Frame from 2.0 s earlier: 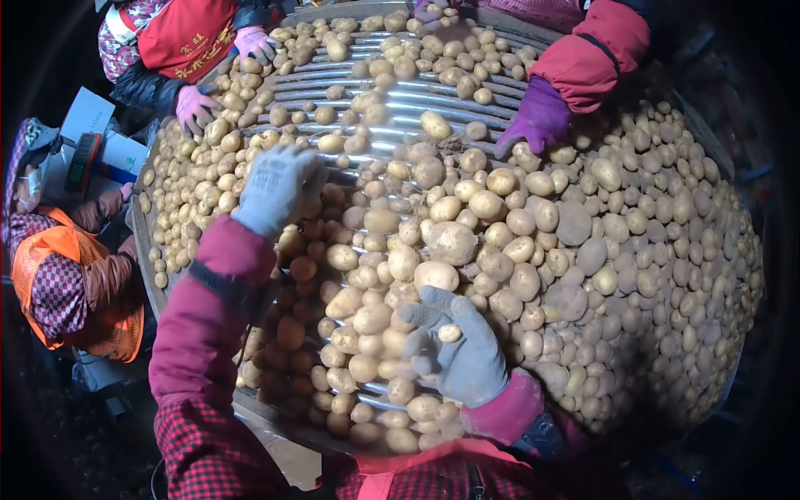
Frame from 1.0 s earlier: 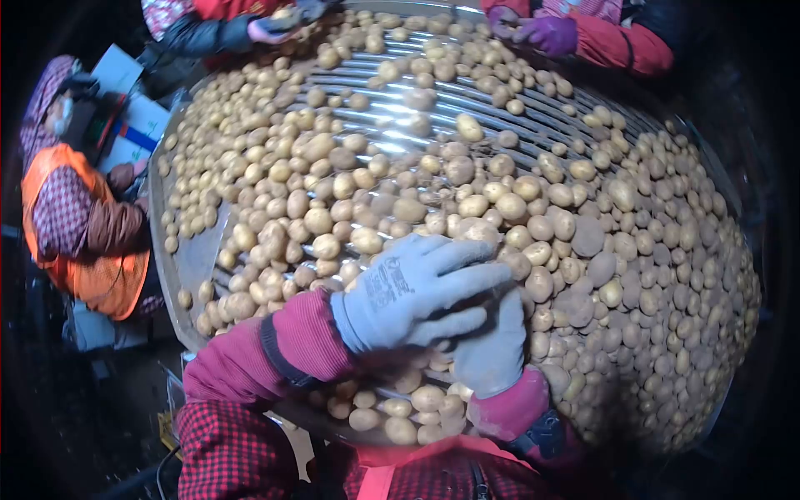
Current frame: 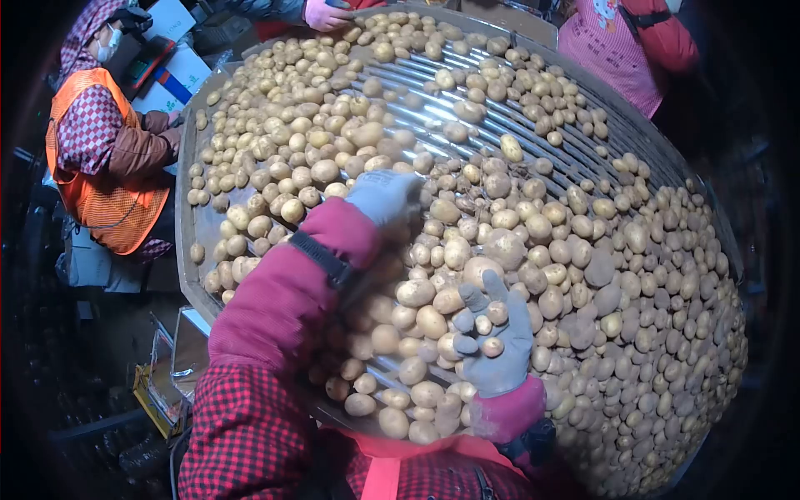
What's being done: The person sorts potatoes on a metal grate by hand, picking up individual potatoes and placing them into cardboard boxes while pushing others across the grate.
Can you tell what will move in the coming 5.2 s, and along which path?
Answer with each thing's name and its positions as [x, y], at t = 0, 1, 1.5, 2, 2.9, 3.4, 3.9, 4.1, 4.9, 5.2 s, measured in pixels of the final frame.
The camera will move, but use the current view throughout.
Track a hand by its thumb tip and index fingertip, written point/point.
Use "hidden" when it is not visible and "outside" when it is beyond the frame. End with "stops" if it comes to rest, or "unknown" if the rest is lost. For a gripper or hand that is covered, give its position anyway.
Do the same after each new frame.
handful of small potatoes: [491, 327] [483, 322] [497, 322] [550, 308] [541, 309] [523, 317] [504, 323] [501, 323] [518, 319] [525, 317]
left hand: [411, 211]/[416, 189] [351, 195]/[359, 184] [473, 315]/[497, 272] [509, 252]/[528, 233] [460, 242]/[452, 222] [441, 174]/[443, 144] [442, 174]/[443, 152] [441, 175]/[447, 157] [513, 329]/[547, 301] [426, 222]/[432, 196]
right hand: [524, 294]/[484, 272] [522, 296]/[484, 269] [538, 294]/[502, 265] [586, 291]/[564, 262] [576, 291]/[551, 264] [559, 290]/[530, 268] [533, 293]/[502, 275] [531, 292]/[498, 275] [556, 296]/[518, 281] [562, 299]/[543, 289]

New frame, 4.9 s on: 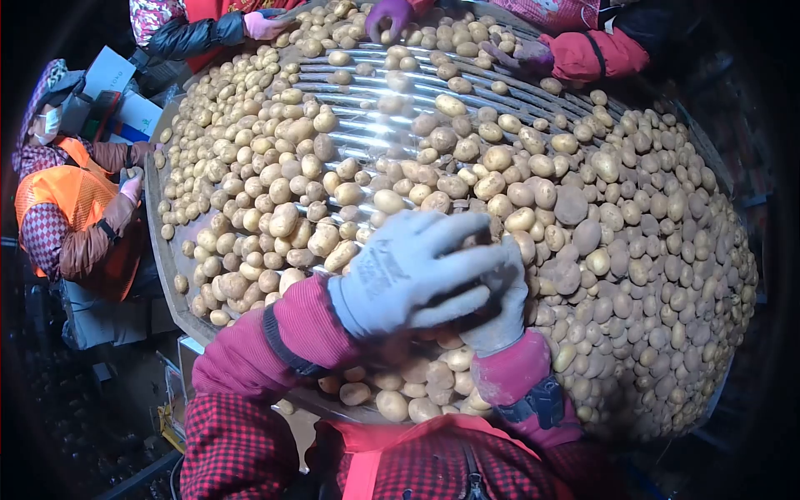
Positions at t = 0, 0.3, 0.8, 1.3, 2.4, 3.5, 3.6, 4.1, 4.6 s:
left hand: [464, 286]/[493, 249] [369, 199]/[370, 172] [397, 173]/[405, 142] [418, 177]/[422, 140] [348, 165]/[348, 164] [386, 262]/[412, 234] [386, 263]/[414, 230] [392, 263]/[414, 227] [396, 270]/[431, 232]
right hand: [515, 243]/[467, 235] [525, 244]/[494, 237] [513, 242]/[471, 232] [465, 279]/[484, 240] [471, 279]/[476, 237] [472, 291]/[480, 239] [468, 286]/[486, 241] [510, 249]/[476, 227] [506, 253]/[475, 236]

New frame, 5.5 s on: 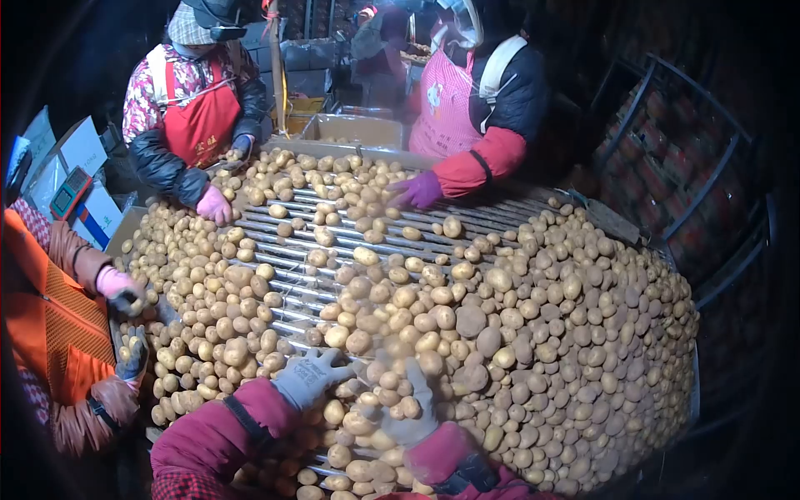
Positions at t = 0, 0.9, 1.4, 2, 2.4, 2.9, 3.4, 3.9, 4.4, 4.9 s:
handful of small potatoes: [394, 392] [388, 393] [389, 391] [393, 397] [393, 384] [360, 420] outside outside hidden hidden
left hand: [325, 391]/[356, 372] [334, 390]/[348, 365] [334, 374]/[346, 355] [318, 334]/[314, 318] [303, 355]/[293, 331] [328, 418]/[317, 397] outside outside unknown
right hand: [380, 405]/[394, 360] [398, 377]/[386, 371] [376, 399]/[385, 364] [390, 395]/[402, 361] [410, 367]/[387, 353] [351, 418]/[361, 381] [306, 489]/[273, 491] outside unknown

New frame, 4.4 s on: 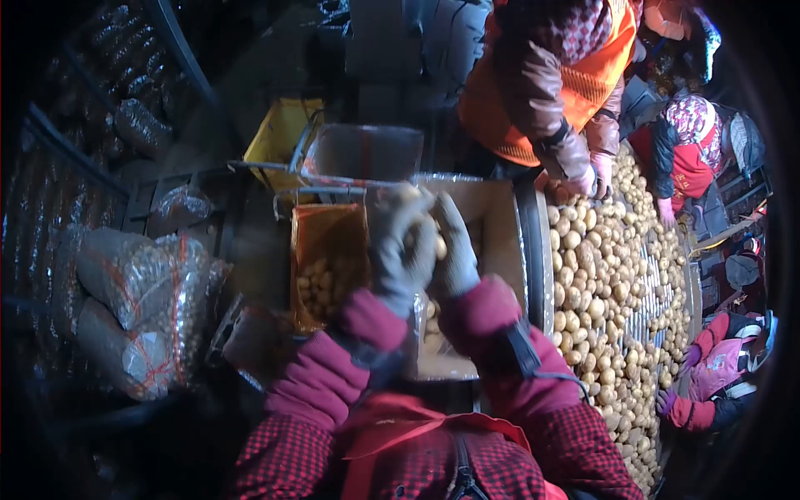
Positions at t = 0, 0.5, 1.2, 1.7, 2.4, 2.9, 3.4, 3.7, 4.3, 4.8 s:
left hand: [429, 221]/[427, 198] [411, 244]/[404, 216] [589, 384]/[618, 371] [591, 337]/[615, 330] [595, 335]/[606, 334] [613, 311]/[610, 301] [611, 327]/[609, 317] [611, 337]/[608, 327] [620, 331]/[638, 320] [639, 307]/[645, 306]
right hand: [449, 200]/[411, 193] [492, 273]/[476, 265] [596, 434]/[605, 416] [608, 441]/[603, 420] [636, 379]/[627, 362] [634, 382]/[623, 365] [634, 383]/[621, 365] [635, 385]/[624, 366] [636, 390]/[632, 372] [634, 389]/[630, 371]

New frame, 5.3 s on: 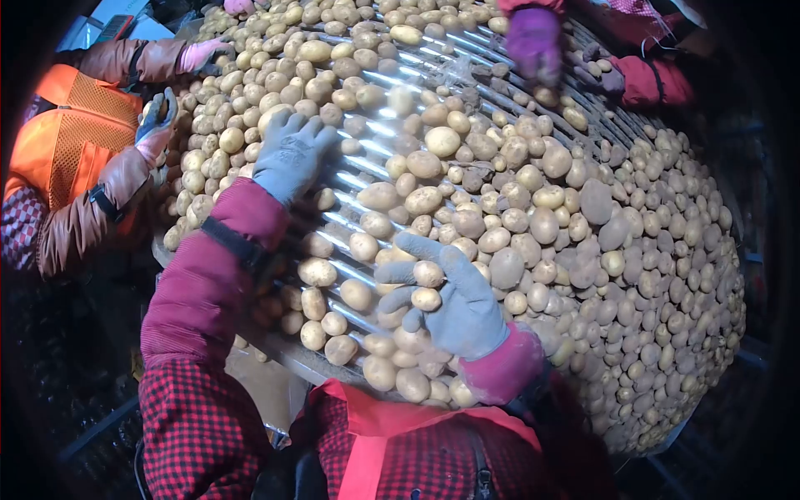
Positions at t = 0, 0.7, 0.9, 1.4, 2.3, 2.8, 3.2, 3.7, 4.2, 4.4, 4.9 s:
handful of small round potatoes: [428, 285] [421, 284] [421, 296] [477, 299] [497, 294] [496, 292] [497, 292] [489, 291] [492, 291] [493, 292] [484, 291]
oblong pale potato: hidden hidden hidden hidden hidden hidden hidden hidden hidden [412, 191] [259, 332]
left hand: [319, 147]/[328, 135] [349, 157]/[368, 139] [408, 296]/[449, 249] [363, 340]/[373, 299] [440, 275]/[456, 246] [388, 244]/[400, 211] [411, 211]/[431, 171] [386, 100]/[395, 72] [442, 195]/[442, 156] [403, 205]/[411, 166] [270, 342]/[245, 313]
right hand: [451, 247]/[394, 239] [455, 243]/[399, 231] [455, 267]/[410, 232] [516, 263]/[465, 240] [529, 259]/[484, 233] [529, 258]/[482, 232] [528, 264]/[486, 239] [516, 261]/[482, 242] [520, 261]/[479, 239] [521, 259]/[480, 235] [510, 265]/[471, 232]

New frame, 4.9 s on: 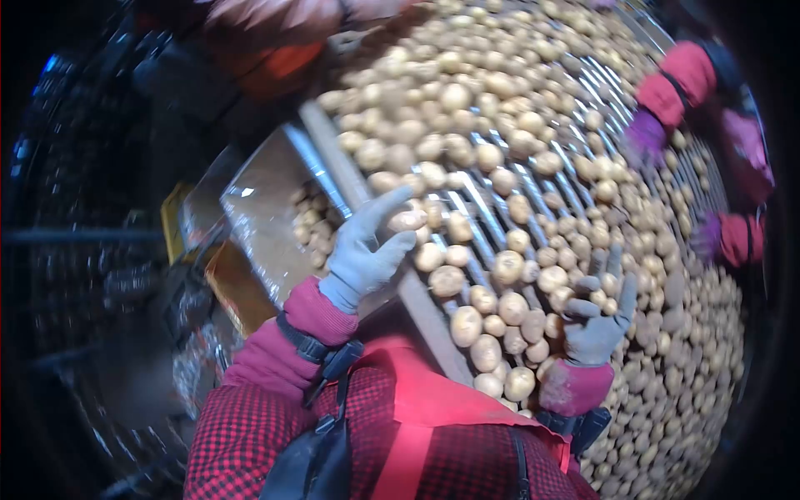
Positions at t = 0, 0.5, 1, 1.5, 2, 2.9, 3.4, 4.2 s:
handful of small round potatoes: [605, 294] [583, 310] [601, 294] [607, 294] [602, 289] [609, 290] [604, 279] [617, 292]
oblong pale potato: [405, 221] [234, 339] hidden hidden hidden hidden hidden hidden
left hand: [409, 236]/[403, 197] [233, 339]/[228, 334] [242, 323]/[227, 312] [460, 192]/[464, 174] [594, 267]/[622, 239] [522, 143]/[528, 136] [611, 238]/[627, 220] [503, 111]/[516, 88]
right hand: [632, 283]/[619, 245] [621, 286]/[597, 249] [635, 282]/[621, 244] [636, 278]/[620, 242] [628, 284]/[612, 244] [641, 281]/[622, 249] [631, 279]/[615, 247] [646, 292]/[628, 258]

